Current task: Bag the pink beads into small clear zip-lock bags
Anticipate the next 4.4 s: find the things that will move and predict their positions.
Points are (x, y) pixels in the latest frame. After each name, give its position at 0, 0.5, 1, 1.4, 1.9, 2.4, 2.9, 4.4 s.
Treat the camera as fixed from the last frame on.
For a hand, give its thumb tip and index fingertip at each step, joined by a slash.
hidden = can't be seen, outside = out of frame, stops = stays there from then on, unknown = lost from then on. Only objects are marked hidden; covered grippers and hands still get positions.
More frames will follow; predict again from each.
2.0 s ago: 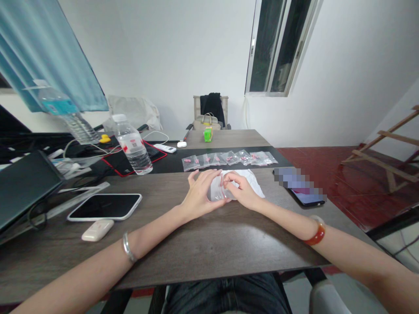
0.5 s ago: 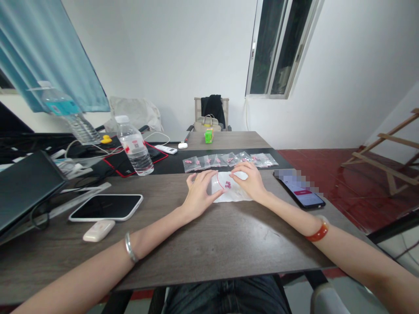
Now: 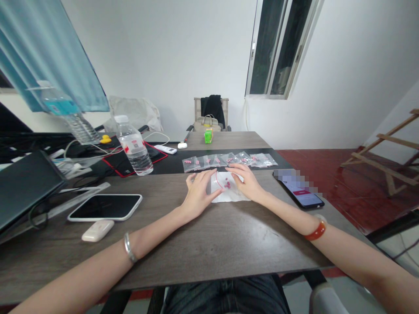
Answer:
right hand: (233, 175)/(224, 170) (231, 183)/(222, 183) (231, 173)/(226, 168) (229, 178)/(222, 173) (227, 188)/(223, 187) (225, 180)/(219, 177) (227, 186)/(225, 182) (226, 178)/(220, 174)

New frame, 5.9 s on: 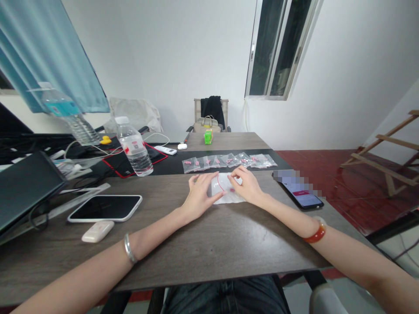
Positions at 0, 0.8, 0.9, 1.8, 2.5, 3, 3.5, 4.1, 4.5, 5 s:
small clear zip-lock bag: (215, 188) (215, 187) (215, 188) (214, 185) (214, 186) (212, 197) (217, 195) (219, 198) (219, 200) (219, 205)
left hand: (224, 192)/(220, 175) (224, 193)/(220, 175) (224, 193)/(220, 175) (221, 188)/(218, 172) (223, 190)/(219, 173) (223, 187)/(215, 178) (213, 176)/(209, 187) (218, 181)/(216, 187) (221, 184)/(217, 189) (222, 186)/(218, 191)
right hand: (229, 178)/(228, 181) (229, 182)/(229, 184) (228, 179)/(228, 180) (230, 187)/(235, 191) (224, 185)/(218, 183) (221, 185)/(220, 187) (224, 180)/(227, 183) (224, 182)/(228, 188) (221, 185)/(223, 189) (219, 188)/(223, 194)

